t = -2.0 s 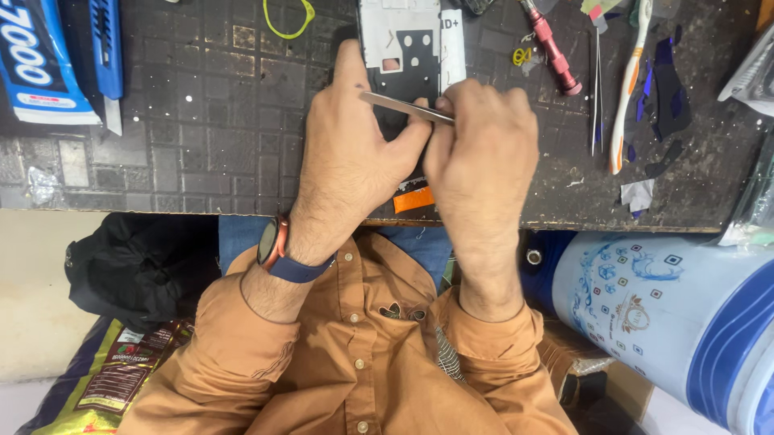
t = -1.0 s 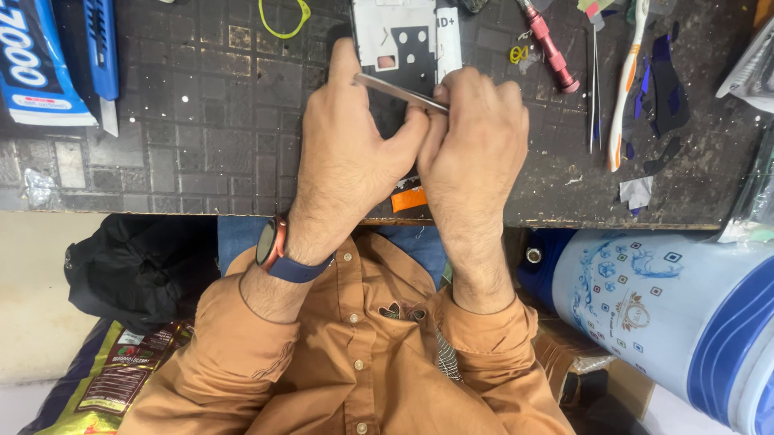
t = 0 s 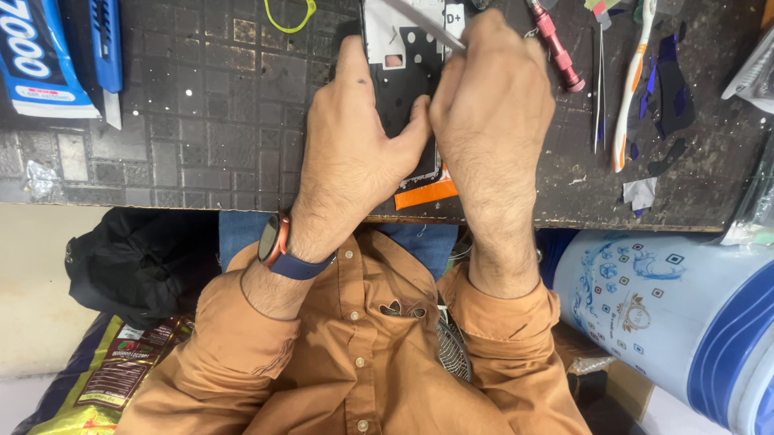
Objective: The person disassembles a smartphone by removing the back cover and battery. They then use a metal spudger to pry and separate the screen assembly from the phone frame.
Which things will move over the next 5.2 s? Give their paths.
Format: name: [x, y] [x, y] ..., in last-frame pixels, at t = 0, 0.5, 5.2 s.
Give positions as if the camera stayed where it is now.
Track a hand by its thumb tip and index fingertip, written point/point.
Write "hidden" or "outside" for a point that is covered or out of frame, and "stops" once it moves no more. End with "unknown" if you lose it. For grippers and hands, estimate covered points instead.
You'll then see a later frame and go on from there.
flat metal spudger: [440, 33] [466, 43] hidden

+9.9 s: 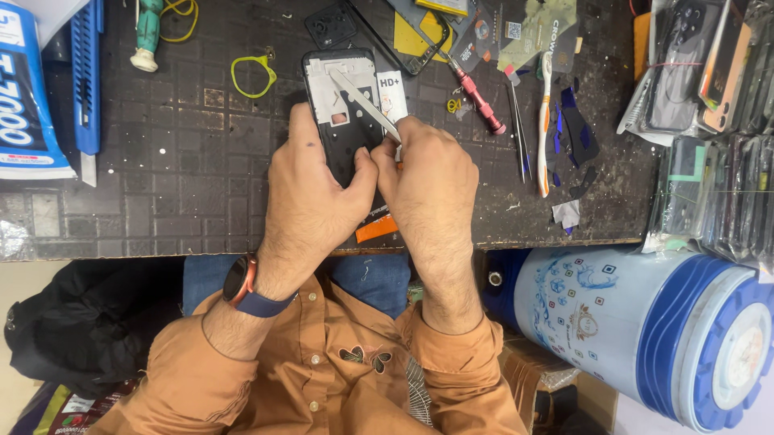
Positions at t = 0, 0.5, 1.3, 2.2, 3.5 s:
black and silver phone frame: [348, 129] [354, 133] [360, 141] [278, 223] [309, 185]
flat metal spudger: [379, 116] [434, 53] hidden [453, 147] [433, 245]
left hand: [363, 149]/[330, 115] [366, 151]/[341, 123] [367, 157]/[355, 125] [383, 227]/[344, 141] [371, 200]/[355, 134]
right hand: [381, 143]/[402, 149] [414, 82]/[412, 77] [450, 36]/[446, 24] [450, 169]/[418, 166] [399, 207]/[414, 205]

